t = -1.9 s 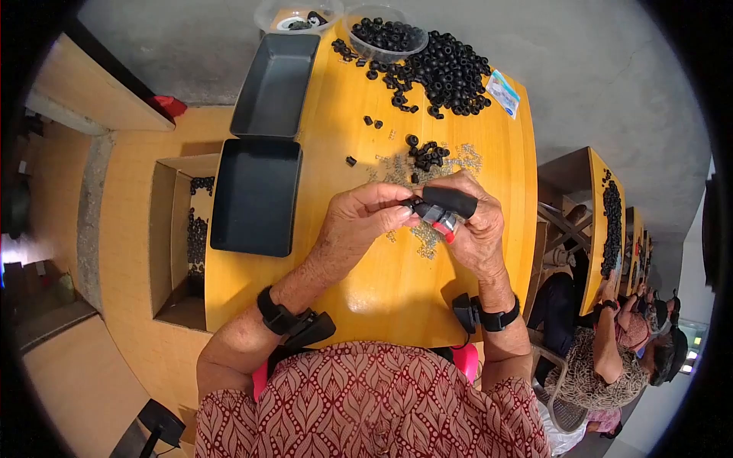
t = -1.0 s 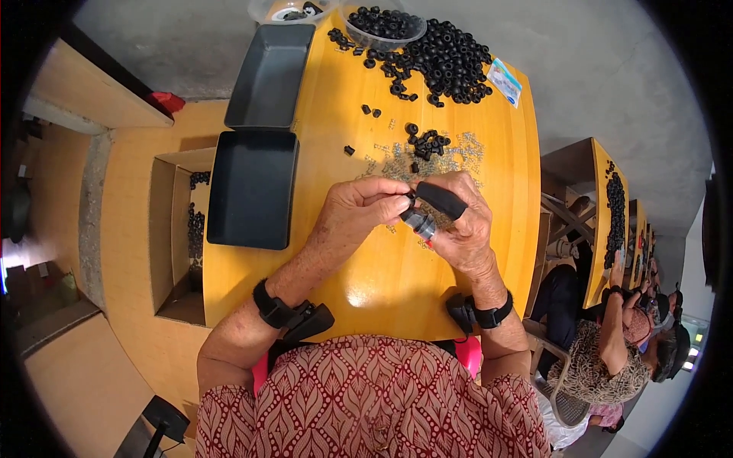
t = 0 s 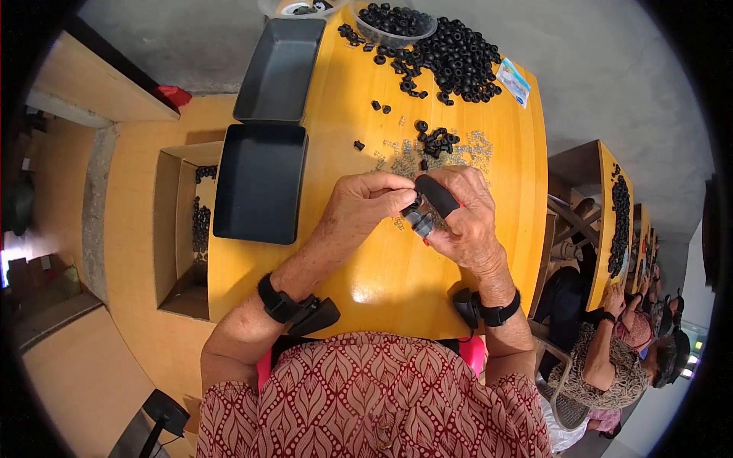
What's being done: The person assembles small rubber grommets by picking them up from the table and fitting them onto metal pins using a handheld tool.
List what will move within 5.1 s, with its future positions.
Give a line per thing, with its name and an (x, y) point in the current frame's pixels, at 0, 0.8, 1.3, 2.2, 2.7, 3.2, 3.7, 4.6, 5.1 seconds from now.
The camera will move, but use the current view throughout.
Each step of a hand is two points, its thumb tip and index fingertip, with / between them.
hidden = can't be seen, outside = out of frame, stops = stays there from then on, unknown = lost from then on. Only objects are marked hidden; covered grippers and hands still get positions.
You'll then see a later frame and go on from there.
left hand: (409, 197)/(415, 190) (410, 198)/(417, 195) (411, 196)/(417, 188) (404, 188)/(405, 166) (408, 188)/(405, 157) (410, 197)/(404, 159) (404, 183)/(412, 168) (410, 198)/(410, 161) (410, 199)/(409, 164)
right hand: (421, 215)/(425, 187) (420, 218)/(427, 186) (416, 212)/(428, 181) (407, 209)/(415, 174) (412, 208)/(423, 178) (414, 211)/(426, 182) (415, 211)/(425, 189) (415, 215)/(424, 184) (417, 218)/(426, 190)

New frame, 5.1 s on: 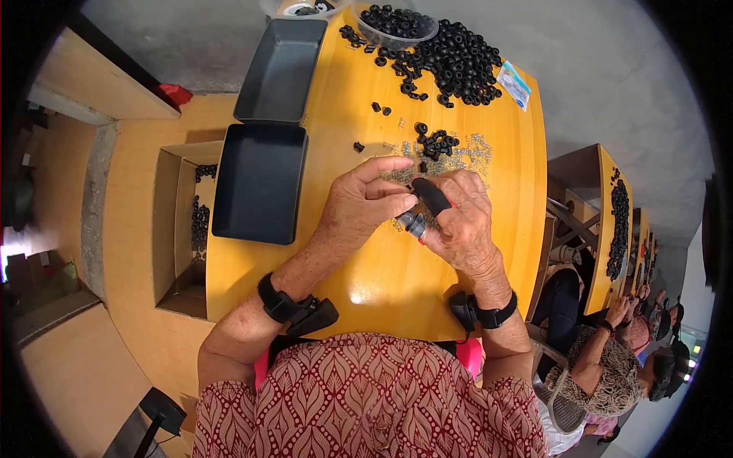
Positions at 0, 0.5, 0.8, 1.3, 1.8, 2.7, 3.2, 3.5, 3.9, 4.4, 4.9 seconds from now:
black rubber grommet: (416, 195) (416, 198) (417, 200) (417, 207) (415, 211) (415, 212) (424, 208) (435, 201) hidden hidden hidden
left hand: (409, 202)/(408, 166) (409, 201)/(409, 164) (410, 207)/(411, 169) (412, 204)/(416, 172) (410, 207)/(413, 178) (412, 207)/(416, 172) (416, 195)/(420, 181) (422, 191)/(425, 176) (419, 211)/(427, 199) (141, 256)/(145, 228) (113, 281)/(114, 266)
right hand: (415, 220)/(424, 193) (414, 216)/(425, 186) (415, 216)/(423, 189) (416, 216)/(427, 194) (411, 220)/(420, 198) (412, 223)/(420, 201) (424, 216)/(434, 205) (432, 213)/(436, 197) (465, 214)/(465, 199) (447, 213)/(438, 200) (452, 215)/(448, 199)

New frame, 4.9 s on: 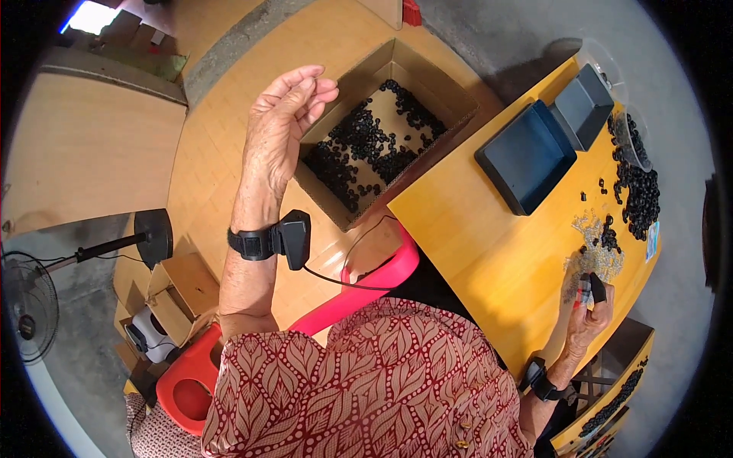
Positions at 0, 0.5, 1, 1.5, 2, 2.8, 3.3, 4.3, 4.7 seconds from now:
black rubber grommet: hidden hidden hidden hidden (598, 209) (592, 251) (589, 258) (591, 252) (583, 253)
left hand: (306, 79)/(319, 70) (288, 93)/(295, 86) (400, 72)/(414, 60) (576, 250)/(577, 253) (588, 232)/(588, 233) (589, 245)/(589, 244) (590, 249)/(587, 251) (588, 244)/(589, 245) (585, 247)/(583, 249)
right hand: (585, 288)/(591, 277) (587, 296)/(594, 285) (597, 304)/(602, 299) (602, 230)/(609, 218) (596, 223)/(604, 209) (585, 265)/(601, 253) (584, 273)/(599, 261) (586, 271)/(602, 258) (579, 272)/(597, 252)

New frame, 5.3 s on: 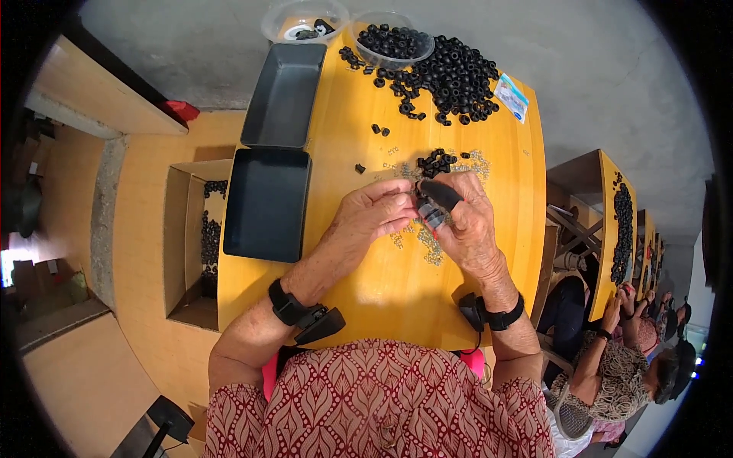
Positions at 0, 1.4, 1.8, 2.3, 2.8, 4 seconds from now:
black rubber grommet: (419, 189) (400, 198) (400, 199) (400, 197) (399, 197) (404, 203)
right hand: (428, 212)/(429, 194) (422, 210)/(418, 193) (420, 215)/(411, 192) (421, 222)/(416, 204) (424, 224)/(416, 202) (424, 225)/(422, 202)

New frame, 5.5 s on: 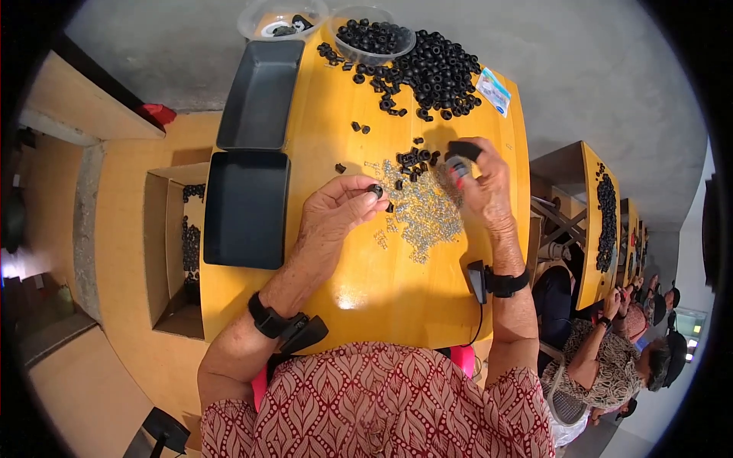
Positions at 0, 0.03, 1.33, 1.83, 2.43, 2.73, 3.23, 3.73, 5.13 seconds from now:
small black insert: hidden hidden hidden (395, 166) (368, 183) (372, 185) (371, 184) (375, 186) hidden
right hand: (452, 172)/(453, 160) (457, 170)/(458, 156) (418, 145)/(422, 136) (409, 179)/(410, 165) (389, 213)/(378, 187) (388, 213)/(389, 190) (392, 216)/(390, 196) (390, 217)/(395, 203) (409, 213)/(407, 199)

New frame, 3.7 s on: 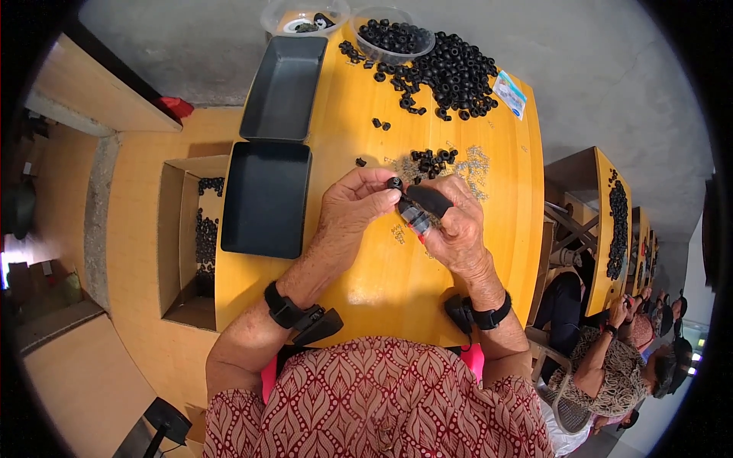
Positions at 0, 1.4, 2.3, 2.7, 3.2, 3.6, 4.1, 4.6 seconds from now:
black rubber grommet: (395, 184) (401, 191) (409, 199) (412, 199) stops
left hand: (392, 192)/(391, 177) (396, 200)/(402, 182) (403, 203)/(412, 190) (404, 201)/(412, 190) (406, 206)/(413, 191) stops
right hand: (410, 214)/(416, 199) (429, 210)/(428, 196) (436, 209)/(431, 194) (436, 209)/(429, 192) (440, 215)/(430, 194) (436, 216)/(426, 198) (423, 220)/(420, 196) (417, 225)/(419, 197)

